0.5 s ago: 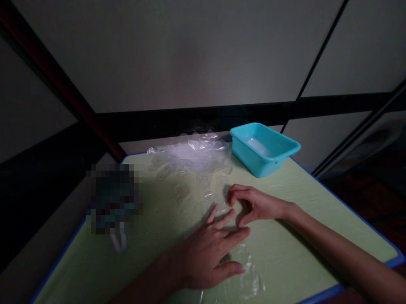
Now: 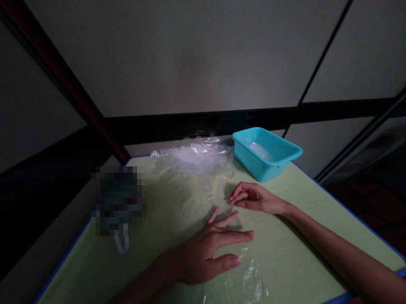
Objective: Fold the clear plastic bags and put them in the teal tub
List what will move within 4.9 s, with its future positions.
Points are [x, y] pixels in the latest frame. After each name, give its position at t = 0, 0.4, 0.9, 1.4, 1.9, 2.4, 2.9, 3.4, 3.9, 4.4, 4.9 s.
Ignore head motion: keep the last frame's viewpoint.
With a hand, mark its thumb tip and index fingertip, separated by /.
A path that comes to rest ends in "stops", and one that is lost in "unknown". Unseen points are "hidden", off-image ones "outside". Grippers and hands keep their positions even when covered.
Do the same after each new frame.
clear plastic glove-shaped bag: [225, 252] [222, 242] [218, 238] [218, 239] [220, 239] [217, 241] [215, 239] [214, 238] [214, 239] [212, 235] [215, 214]
left hand: [243, 267]/[257, 240] [215, 247]/[220, 210] [209, 241]/[210, 198] [209, 244]/[214, 204] [215, 248]/[220, 208] [184, 210]/[201, 191] [193, 203]/[221, 210] [185, 198]/[216, 208] [190, 206]/[220, 212] [192, 213]/[220, 214] [203, 242]/[223, 231]
right hand: [238, 207]/[234, 201] [235, 203]/[233, 205] [235, 224]/[221, 200] [237, 244]/[219, 201] [230, 254]/[215, 204] [243, 249]/[223, 216] outside/[256, 301] outside/[254, 301] outside/[254, 303] [258, 272]/[257, 278] [244, 216]/[244, 219]

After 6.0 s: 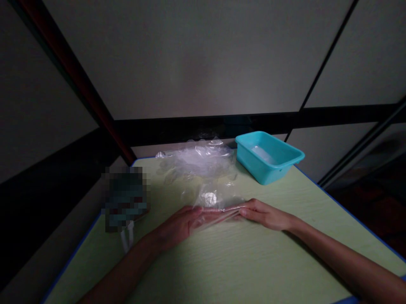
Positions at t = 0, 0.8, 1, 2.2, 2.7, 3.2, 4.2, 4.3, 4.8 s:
clear plastic glove-shaped bag: [216, 211] [216, 221] [216, 223] stops
left hand: [207, 210]/[223, 214] [203, 209]/[221, 213] [204, 210]/[220, 213] [193, 202]/[182, 185] [193, 212]/[190, 190] [189, 212]/[192, 192] [196, 203]/[195, 184] [197, 204]/[195, 184] [197, 204]/[197, 188]
right hand: [240, 212]/[224, 213] [238, 221]/[226, 209] [236, 221]/[224, 213] [235, 215]/[228, 193] [236, 213]/[228, 207] [237, 211]/[228, 203] [230, 228]/[219, 210] stops

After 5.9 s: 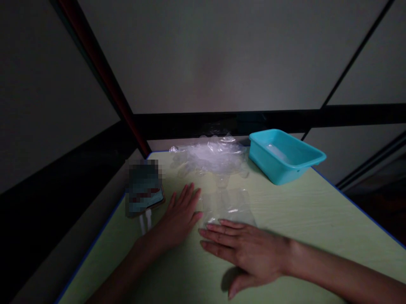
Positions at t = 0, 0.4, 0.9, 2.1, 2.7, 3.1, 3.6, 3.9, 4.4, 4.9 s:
clear plastic glove-shaped bag: [226, 216] [225, 221] [229, 217] [227, 215] [229, 220] [230, 220] [230, 219] [229, 220] [230, 213] [237, 241]
left hand: [198, 213]/[199, 192] [206, 211]/[205, 189] [224, 245]/[232, 211] unknown
right hand: outside/[202, 246] [249, 268]/[225, 213] [261, 284]/[235, 224] [257, 242]/[243, 199] [272, 276]/[244, 218] [264, 254]/[248, 235] [262, 238]/[262, 246] [265, 240]/[260, 243] [260, 233]/[256, 236] [257, 216]/[261, 223]

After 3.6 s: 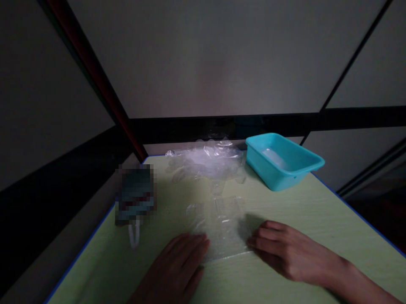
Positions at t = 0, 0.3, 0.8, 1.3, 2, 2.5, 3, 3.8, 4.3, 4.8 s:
clear plastic glove-shaped bag: [223, 229] [222, 229] [223, 223] [227, 255] [213, 244] [218, 244] [216, 241] [217, 243] stops
left hand: [197, 265]/[211, 245] [198, 266]/[210, 244] [195, 254]/[206, 240] [195, 236]/[191, 247] [220, 199]/[221, 193] [185, 239]/[188, 220] [186, 252]/[192, 227] stops
right hand: [256, 251]/[256, 259] [259, 254]/[255, 256] [254, 245]/[249, 249] [250, 228]/[255, 234] [244, 252]/[254, 255] [244, 243]/[234, 204] unknown

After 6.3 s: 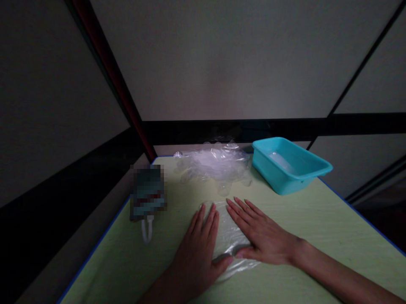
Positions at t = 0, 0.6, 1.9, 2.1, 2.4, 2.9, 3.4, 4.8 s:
clear plastic glove-shaped bag: [226, 239] [227, 241] [225, 240] [225, 240] [223, 237] [220, 232] [221, 234] [218, 216]
left hand: [228, 257]/[221, 215] [195, 252]/[203, 230] [194, 245]/[200, 231] [194, 245]/[199, 230] [192, 244]/[197, 231] [192, 238]/[194, 226] [192, 237]/[194, 225] [189, 228]/[185, 217]
right hand: [236, 262]/[226, 209] [263, 260]/[274, 262] [262, 251]/[253, 250] [260, 245]/[248, 242] [256, 238]/[245, 236] [249, 226]/[244, 224] [250, 239]/[238, 219] [239, 208]/[235, 199]

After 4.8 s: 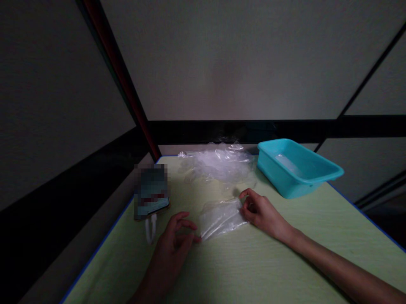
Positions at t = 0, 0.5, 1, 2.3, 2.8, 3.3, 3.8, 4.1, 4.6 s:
left hand: [193, 229]/[189, 217] [215, 234]/[218, 210] [248, 241]/[240, 208] [220, 229]/[213, 202] [207, 231]/[214, 202] [215, 229]/[227, 205] [241, 266]/[257, 228] [243, 268]/[256, 229] [241, 268]/[252, 229]
right hand: [243, 211]/[239, 201] [246, 210]/[240, 201] [247, 209]/[242, 201] [243, 223]/[236, 200] [251, 205]/[241, 194] [269, 224]/[258, 228] [262, 230]/[248, 225] stops

